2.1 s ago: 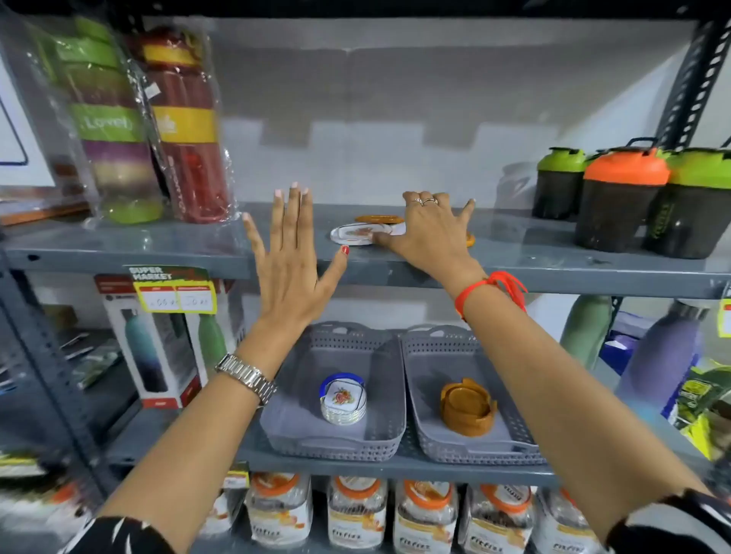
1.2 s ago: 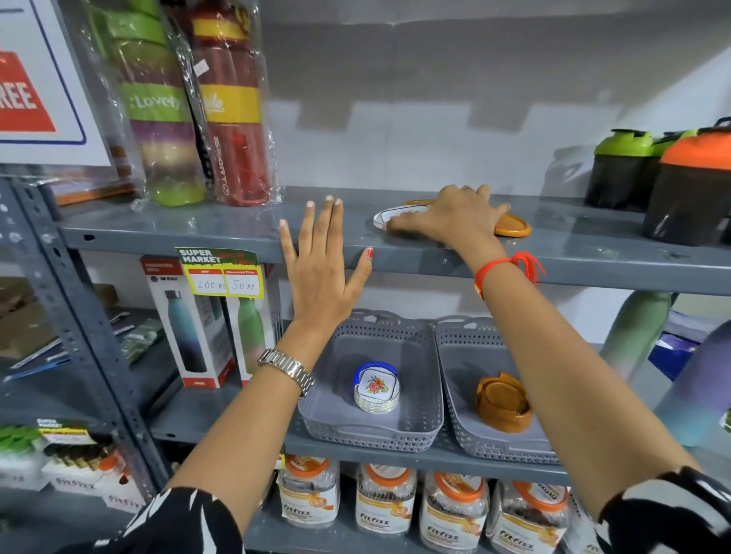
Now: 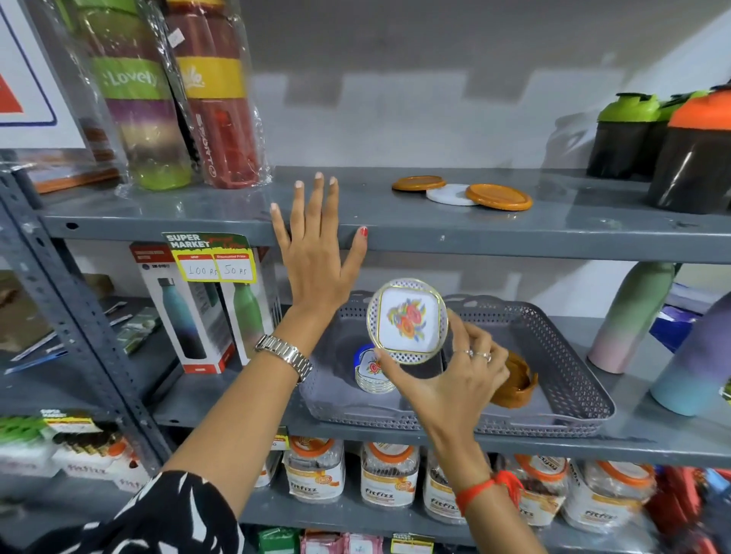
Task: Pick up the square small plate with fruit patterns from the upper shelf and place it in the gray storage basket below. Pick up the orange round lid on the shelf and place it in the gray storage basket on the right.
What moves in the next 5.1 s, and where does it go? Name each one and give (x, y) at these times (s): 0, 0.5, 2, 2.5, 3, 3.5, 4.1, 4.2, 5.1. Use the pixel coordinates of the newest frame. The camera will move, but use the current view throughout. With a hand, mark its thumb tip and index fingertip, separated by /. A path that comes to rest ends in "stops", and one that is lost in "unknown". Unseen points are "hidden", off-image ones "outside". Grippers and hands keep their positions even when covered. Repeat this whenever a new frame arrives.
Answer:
white floral coaster with gold rim: (407, 321) (381, 376) (378, 365) stops
orange round lid-like coaster: (499, 196) (499, 196) (490, 189) (487, 191) (458, 166) (437, 164) (512, 323) (518, 338) (499, 367)
left hand: (360, 220)/(328, 177) (360, 222)/(328, 181) (357, 220)/(325, 178) (371, 225)/(344, 179) (371, 224)/(346, 182) (373, 229)/(349, 193) (410, 237)/(395, 192) (424, 237)/(409, 190) (432, 237)/(413, 193)
right hand: (380, 349)/(445, 314) (361, 388)/(408, 376) (471, 181)/(502, 165) (464, 196)/(512, 187) (422, 193)/(498, 129) (399, 194)/(500, 128) (472, 331)/(540, 307) (486, 339)/(540, 328) (485, 371)/(515, 372)

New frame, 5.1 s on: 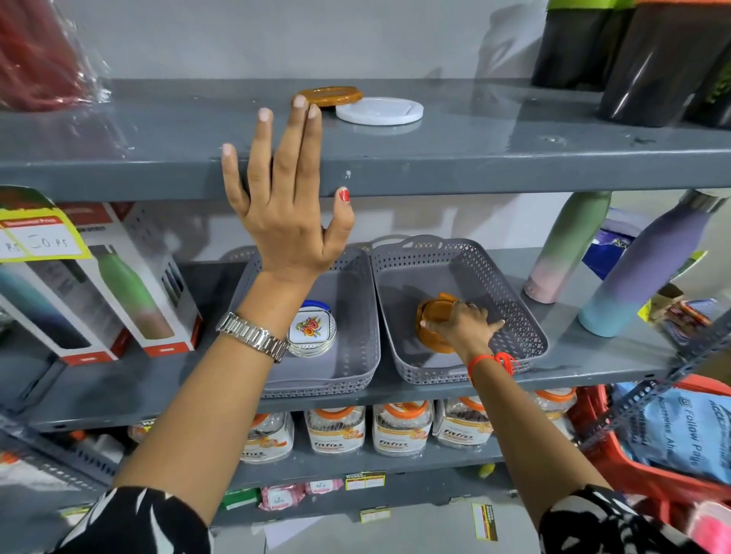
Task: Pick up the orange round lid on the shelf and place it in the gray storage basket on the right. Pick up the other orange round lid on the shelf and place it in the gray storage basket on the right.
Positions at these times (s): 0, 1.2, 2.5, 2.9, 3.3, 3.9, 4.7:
orange round lid-like coaster: (330, 96) (315, 94) outside (309, 62) (309, 301) (438, 315) (434, 314)
left hand: (336, 174)/(302, 106) (247, 156)/(187, 76) (252, 160)/(200, 79) (257, 158)/(194, 75) (249, 166)/(186, 92) stops
right hand: (424, 320)/(455, 317) (291, 95)/(345, 86) (271, 78)/outside (268, 147)/outside (285, 355)/(331, 261) (416, 323)/(457, 322) (421, 302)/(460, 296)

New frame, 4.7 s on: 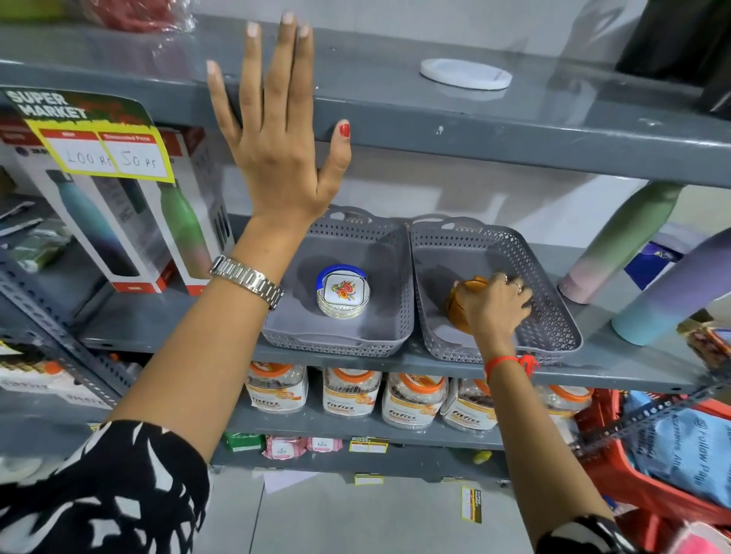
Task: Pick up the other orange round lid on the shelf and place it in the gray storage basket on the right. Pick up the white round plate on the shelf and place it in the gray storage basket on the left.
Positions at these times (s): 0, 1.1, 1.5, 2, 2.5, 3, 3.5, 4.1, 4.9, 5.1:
white floral coaster with gold rim: (465, 74) (461, 62) (476, 2) outside outside outside (394, 252) (348, 297) (344, 292) (343, 291)
left hand: (339, 105)/(291, 30) (339, 102)/(296, 30) (340, 101)/(299, 34) (338, 106)/(301, 32) (341, 104)/(300, 33) (344, 101)/(303, 41) (341, 109)/(298, 31) (339, 114)/(310, 42) (338, 113)/(307, 46) (334, 132)/(300, 50)
right hand: (461, 281)/(500, 281) (427, 74)/(483, 77) (433, 50)/outside outside outside outside (435, 247)/(370, 247) (363, 296)/(336, 296) unknown

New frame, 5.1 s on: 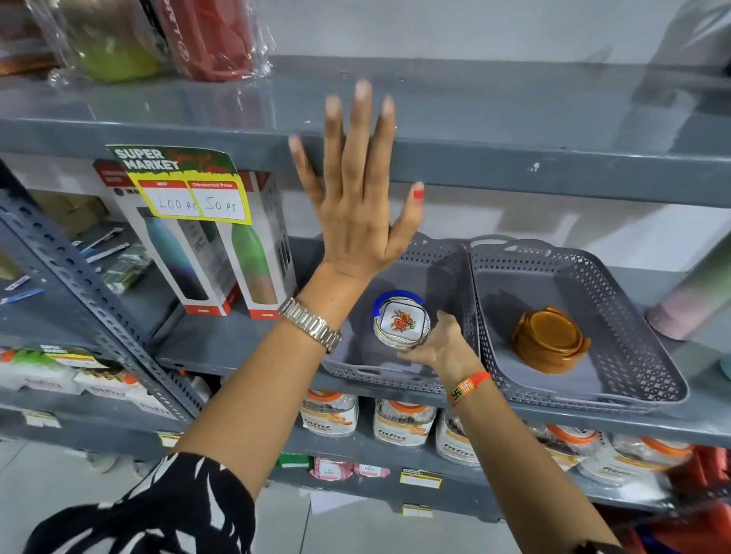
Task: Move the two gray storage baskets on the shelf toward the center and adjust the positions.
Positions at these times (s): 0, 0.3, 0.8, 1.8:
orange coaster holder: (551, 340) (551, 340) (551, 340) (566, 341)
left hand: (414, 172)/(384, 92) (386, 269)/(373, 243) (377, 262)/(407, 296) (522, 283)/(531, 314)
right hand: (435, 317)/(403, 323) (440, 317)/(428, 326) (439, 296)/(401, 305) (623, 315)/(599, 324)

